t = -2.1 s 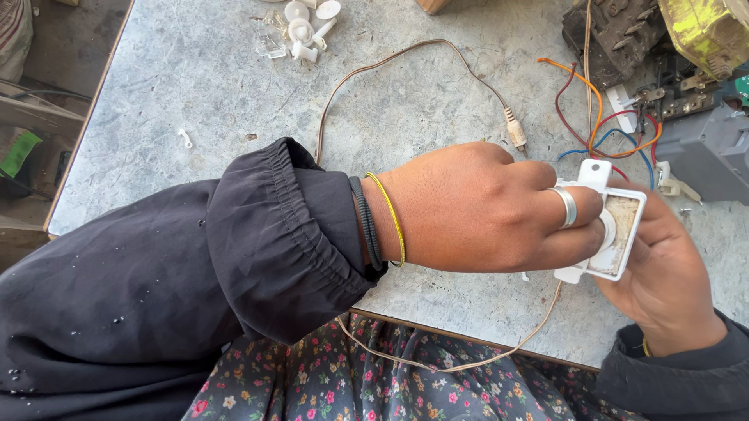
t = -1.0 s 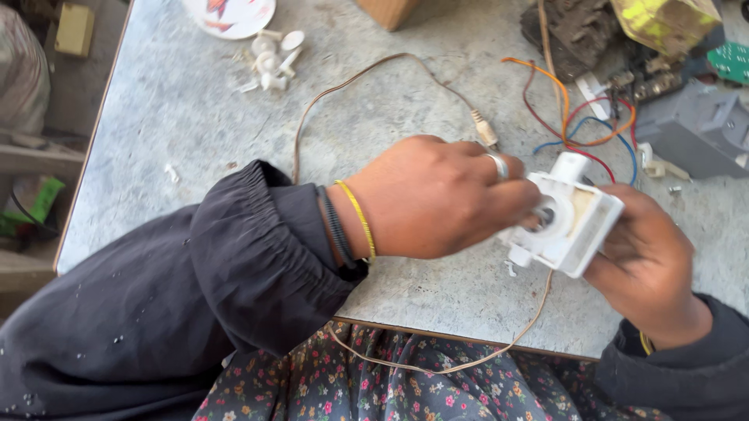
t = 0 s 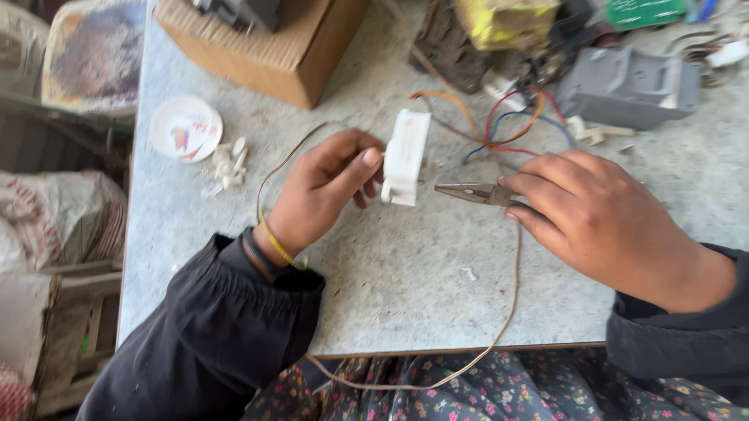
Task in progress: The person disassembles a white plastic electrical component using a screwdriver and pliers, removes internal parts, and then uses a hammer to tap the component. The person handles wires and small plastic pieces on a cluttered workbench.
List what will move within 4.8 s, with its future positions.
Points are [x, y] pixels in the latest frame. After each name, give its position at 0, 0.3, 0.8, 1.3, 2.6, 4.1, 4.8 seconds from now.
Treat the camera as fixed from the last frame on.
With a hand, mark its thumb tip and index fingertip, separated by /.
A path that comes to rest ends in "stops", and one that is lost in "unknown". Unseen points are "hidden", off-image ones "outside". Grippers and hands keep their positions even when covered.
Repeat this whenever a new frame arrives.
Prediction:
white plastic timer housing: [406, 158] [420, 155] [437, 217] [454, 221] [448, 240] [453, 237] [412, 159]
metal needle-nose pliers: [489, 194] [499, 188] [513, 179] [513, 179] [513, 179] [513, 179] [508, 188]
left hand: [370, 157]/[385, 162] [386, 163]/[395, 150] [415, 188]/[431, 194] [447, 235]/[466, 198] [449, 288]/[464, 208] [467, 284]/[465, 197] [424, 193]/[403, 123]
right hand: [515, 219]/[509, 184] [528, 206]/[525, 180] [477, 257]/[465, 192] [477, 242]/[477, 189] [469, 271]/[471, 235] [476, 263]/[474, 222] [550, 203]/[557, 169]

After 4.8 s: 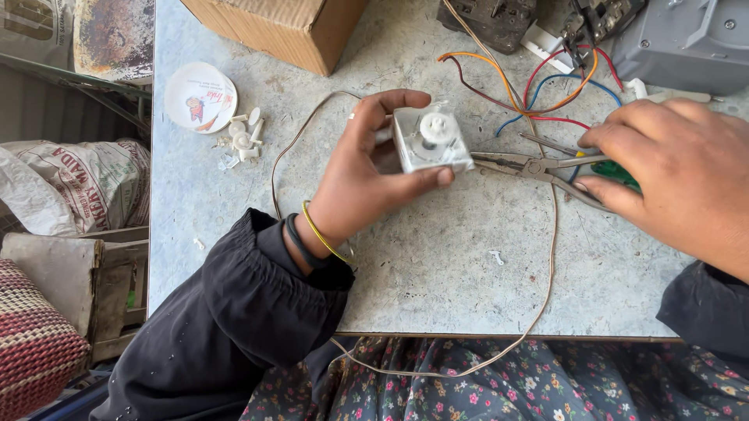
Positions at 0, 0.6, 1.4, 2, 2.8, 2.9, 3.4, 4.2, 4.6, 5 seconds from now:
white plastic timer housing: [431, 140] [412, 132] [399, 131] [404, 130] [395, 119] [400, 116] [374, 100] [358, 86] [356, 93] [338, 73]
metal needle-nose pliers: [538, 168] [529, 166] [530, 151] [718, 19] [446, 139] [620, 66] outside [512, 73] [502, 74] [480, 138]
left hand: [444, 178]/[420, 101] [420, 177]/[388, 102] [406, 177]/[379, 102] [412, 173]/[384, 105] [407, 163]/[374, 95] [408, 159]/[366, 94] [358, 121]/[366, 99] [300, 92]/[383, 96] [302, 100]/[389, 101] [274, 79]/[365, 93]
right hand: [587, 184]/[596, 146] [589, 210]/[588, 150] [523, 184]/[515, 109] [549, 70]/[548, 50] [513, 142]/[482, 112] [523, 93]/[506, 75] [559, 79]/[559, 70] [533, 121]/[504, 103] [525, 124]/[495, 105] [496, 173]/[504, 121]

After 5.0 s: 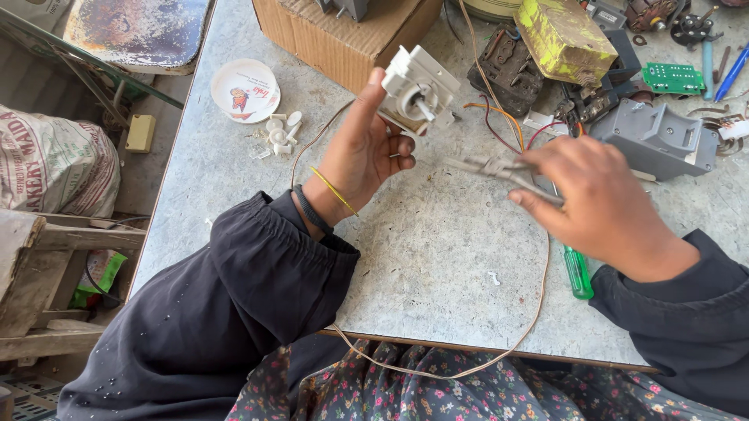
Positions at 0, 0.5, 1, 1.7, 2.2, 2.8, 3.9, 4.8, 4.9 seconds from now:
white plastic timer housing: [417, 89] [425, 115] [438, 133] [460, 178] [450, 159] [461, 164] [452, 171] [466, 168] [468, 170]
metal needle-nose pliers: [506, 171] [513, 170] [515, 158] [498, 168] [521, 148] [560, 126] [495, 167] [499, 187] [505, 189]
left hand: [369, 77]/[426, 112] [416, 136]/[421, 86] [438, 143]/[423, 98] [447, 209]/[449, 135] [440, 201]/[438, 130] [443, 200]/[443, 135] [443, 204]/[433, 135] [452, 215]/[457, 125] [455, 219]/[462, 130]
right hand: [516, 199]/[529, 161] [518, 194]/[523, 162] [537, 178]/[519, 158] [518, 187]/[505, 160] [548, 180]/[541, 126] [552, 164]/[559, 115] [511, 183]/[515, 165] [513, 211]/[523, 189] [516, 203]/[524, 179]

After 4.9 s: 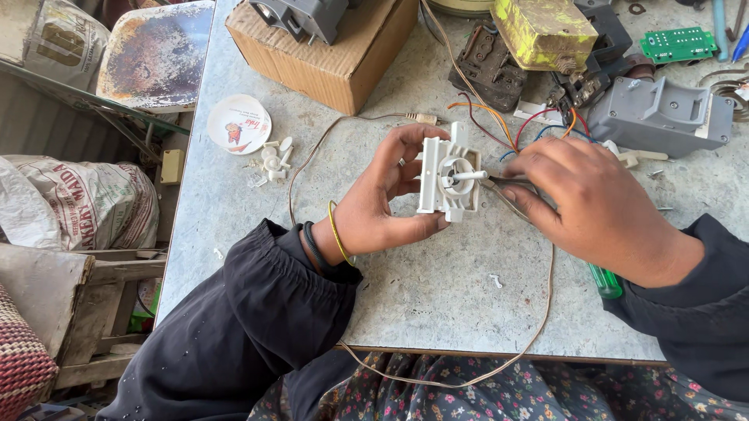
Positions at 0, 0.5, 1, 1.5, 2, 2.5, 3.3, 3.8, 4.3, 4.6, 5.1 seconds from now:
white plastic timer housing: [449, 174] [438, 181] [467, 210] [450, 171] [465, 191] [471, 182] [427, 136] [440, 152] [448, 155] [445, 156] [441, 157]
metal needle-nose pliers: [501, 185] [509, 182] [527, 225] [505, 190] [488, 144] [488, 144] [496, 145] [495, 139] [493, 142] stops
left hand: [441, 226]/[438, 133] [442, 226]/[446, 132] [459, 257]/[467, 169] [450, 212]/[441, 139] [437, 172]/[459, 156] [451, 206]/[460, 162] [410, 160]/[404, 131] [425, 180]/[427, 124] [432, 179]/[433, 141] [433, 180]/[435, 132] [432, 183]/[433, 133]
right hand: [511, 200]/[516, 173] [500, 211]/[501, 163] [500, 231]/[490, 204] [505, 208]/[500, 171] [487, 218]/[492, 171] [497, 211]/[506, 176] [540, 182]/[533, 168] [557, 165]/[542, 137] [556, 168]/[536, 140] [552, 172]/[530, 145] [548, 171]/[526, 145]

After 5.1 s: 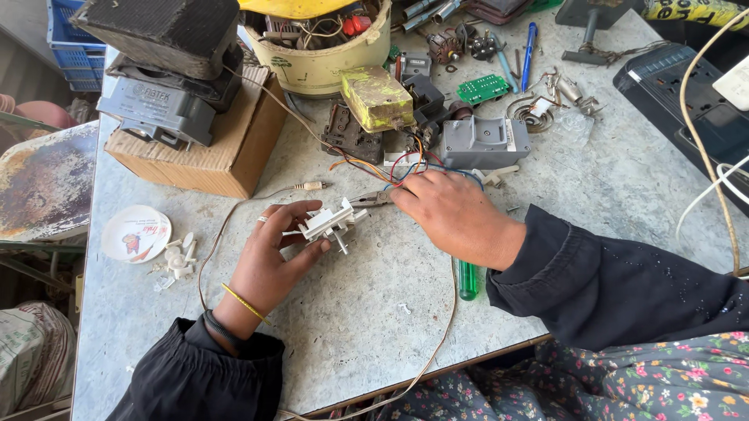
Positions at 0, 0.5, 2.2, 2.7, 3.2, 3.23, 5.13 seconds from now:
white plastic timer housing: [331, 222] [333, 222] [273, 199] [295, 229] [295, 233] [296, 230] [331, 224]
metal needle-nose pliers: [378, 199] [395, 206] stops
left hand: [329, 246]/[319, 204] [328, 245]/[317, 206] [274, 225]/[270, 191] [286, 251]/[284, 207] [296, 256]/[282, 217] [296, 254]/[280, 218] [336, 250]/[313, 224]
right hand: [419, 210]/[396, 194] [418, 171]/[417, 157] [541, 16]/outside unknown

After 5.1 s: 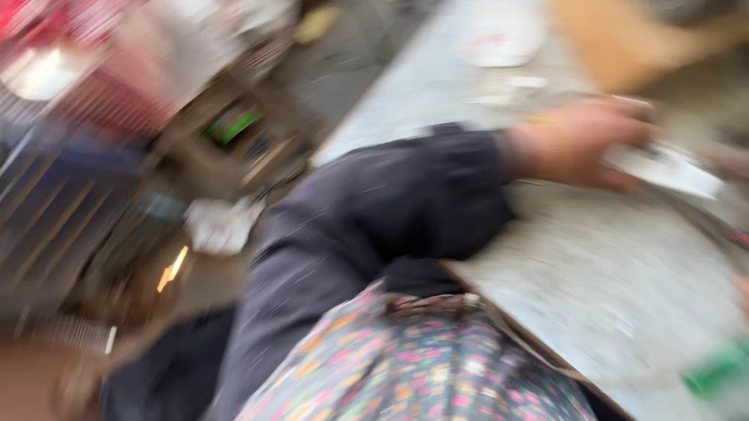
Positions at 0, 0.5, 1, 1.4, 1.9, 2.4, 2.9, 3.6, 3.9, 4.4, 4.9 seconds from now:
white plastic timer housing: [665, 170] [669, 166] [674, 161] [678, 158] [697, 175] [707, 170] [703, 168] [698, 175] [708, 169] stops

